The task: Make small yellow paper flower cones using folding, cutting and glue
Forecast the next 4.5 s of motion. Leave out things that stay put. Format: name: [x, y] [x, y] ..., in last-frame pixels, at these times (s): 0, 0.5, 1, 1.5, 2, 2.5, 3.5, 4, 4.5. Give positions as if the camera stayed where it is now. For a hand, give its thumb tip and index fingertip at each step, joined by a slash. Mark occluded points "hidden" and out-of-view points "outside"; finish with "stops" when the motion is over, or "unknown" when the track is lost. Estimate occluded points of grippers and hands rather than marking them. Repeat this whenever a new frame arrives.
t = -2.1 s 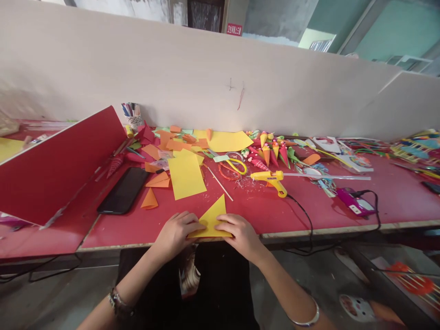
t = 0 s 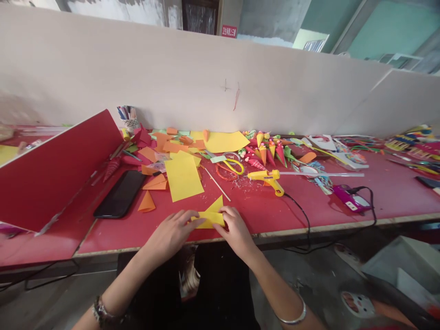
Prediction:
left hand: [189, 229]/[206, 221] [191, 241]/[199, 230] [182, 241]/[193, 230] [180, 239]/[193, 229] [179, 240]/[193, 229] [181, 247]/[192, 228] [201, 221]/[207, 211] [206, 218]/[209, 203] [207, 218]/[208, 201]
right hand: [217, 222]/[217, 223] [217, 223]/[218, 223] [204, 238]/[197, 226] [218, 239]/[211, 228] [235, 231]/[228, 224] [219, 221]/[210, 210] [218, 197]/[209, 204] [219, 203]/[215, 198] [220, 204]/[215, 198]

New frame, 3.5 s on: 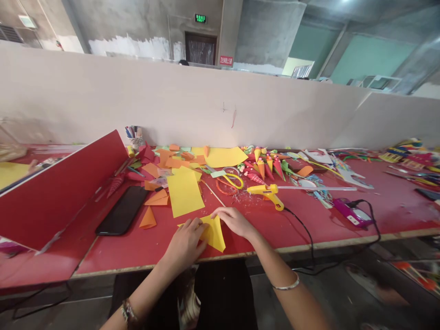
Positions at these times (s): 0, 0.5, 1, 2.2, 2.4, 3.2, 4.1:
small yellow paper strip: hidden hidden hidden [221, 227] [224, 230] [238, 230] [327, 214]
left hand: [203, 237]/[208, 227] [208, 234]/[210, 218] [208, 234]/[210, 216] [209, 234]/[210, 215] [210, 233]/[210, 215] [219, 237]/[209, 216] [205, 235]/[202, 212]
right hand: [219, 212]/[211, 219] [220, 218]/[216, 212] [221, 219]/[216, 213] [225, 229]/[220, 223] [228, 231]/[223, 226] [241, 236]/[235, 232] [323, 225]/[334, 206]

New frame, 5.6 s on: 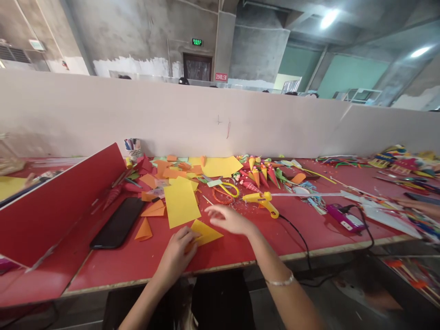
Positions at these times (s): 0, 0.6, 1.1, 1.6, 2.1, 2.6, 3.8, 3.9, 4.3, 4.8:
folded yellow paper sheet: [204, 233] [206, 239] [207, 239] [207, 240] [205, 237] [197, 248] [198, 249] [197, 246] stops
left hand: [194, 243]/[200, 241] [192, 248]/[201, 243] [192, 250]/[201, 244] [191, 253]/[200, 246] [188, 250]/[195, 247] [184, 254]/[195, 250] [183, 265]/[193, 257] [184, 263]/[189, 259] [185, 250]/[177, 258] [183, 247]/[176, 255]
right hand: [211, 219]/[206, 213] [223, 175]/[226, 173] [202, 161]/[200, 161] [188, 172]/[179, 168] [183, 202]/[180, 201] [210, 286]/[198, 254] [210, 263]/[204, 260] [209, 256]/[206, 258] [209, 244]/[214, 252] [211, 243]/[213, 249]

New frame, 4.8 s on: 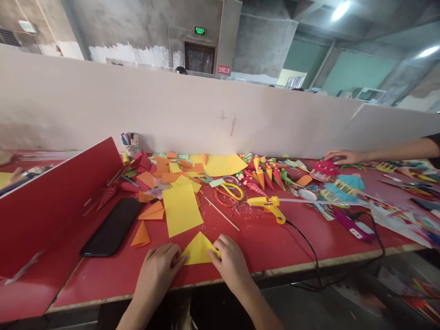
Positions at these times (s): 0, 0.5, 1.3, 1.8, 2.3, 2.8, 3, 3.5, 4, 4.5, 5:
folded yellow paper sheet: [199, 250] [200, 250] [200, 249] [199, 248] [200, 247] [199, 248] [198, 247] [197, 250] [201, 258] [201, 259] [201, 253]
left hand: [185, 254]/[177, 263] [179, 257]/[177, 262] [189, 260]/[189, 252] [186, 255]/[186, 247] [181, 252]/[186, 246] [168, 258]/[185, 246] [171, 261]/[186, 245] [184, 268]/[187, 265] [185, 276]/[197, 266] [186, 278]/[192, 270] [185, 264]/[179, 272]
right hand: [214, 249]/[217, 257] [213, 249]/[215, 255] [215, 259]/[215, 261] [213, 253]/[216, 259] [214, 252]/[214, 254] [216, 252]/[215, 252] [216, 252]/[211, 250] [218, 258]/[211, 261] [218, 267]/[209, 263] [221, 266]/[214, 265] [221, 256]/[220, 262]

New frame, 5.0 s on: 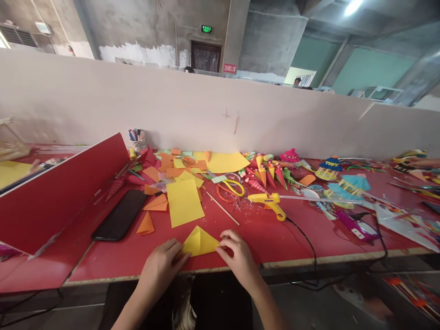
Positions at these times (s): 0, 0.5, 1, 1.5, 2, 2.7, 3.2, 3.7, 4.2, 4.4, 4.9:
folded yellow paper sheet: [200, 243] [199, 242] [198, 242] [202, 241] [200, 238] [200, 234] [200, 234] [195, 248] [200, 220] [204, 206] [204, 207]
left hand: [185, 252]/[179, 260] [182, 249]/[178, 255] [178, 252]/[192, 247] [193, 285]/[206, 252] [202, 293]/[210, 249] [196, 300]/[213, 248] [189, 289]/[203, 245] [184, 279]/[194, 268] [195, 220]/[196, 213] [203, 199]/[203, 198] [204, 190]/[204, 199]
right hand: [219, 246]/[218, 252] [217, 242]/[219, 251] [216, 242]/[220, 249] [215, 241]/[220, 247] [218, 240]/[219, 246] [216, 258]/[210, 241] [214, 265]/[215, 238] [198, 276]/[195, 252] [207, 211]/[201, 218] [209, 195]/[201, 196] [205, 196]/[200, 196]

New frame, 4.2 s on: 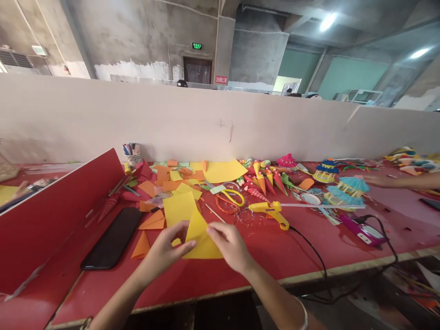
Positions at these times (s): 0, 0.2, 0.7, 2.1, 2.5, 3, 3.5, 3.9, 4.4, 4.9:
folded yellow paper sheet: [200, 238] [203, 221] [204, 222] [204, 226] [204, 224] [194, 214] [199, 222] [201, 218] [205, 225] [200, 216]
left hand: [195, 239]/[196, 230] [202, 214]/[202, 213] [202, 204]/[203, 213] [208, 215]/[206, 221] [206, 212]/[205, 218] [194, 203]/[192, 208] [200, 210]/[202, 207] [197, 207]/[196, 194] [202, 215]/[201, 217] [177, 201]/[177, 203]
right hand: [207, 228]/[201, 236] [208, 210]/[200, 211] [205, 210]/[199, 210] [212, 217]/[215, 223] [215, 216]/[216, 220] [216, 213]/[218, 218] [211, 212]/[210, 217] [208, 214]/[208, 219] [207, 216]/[207, 222] [211, 209]/[214, 216]

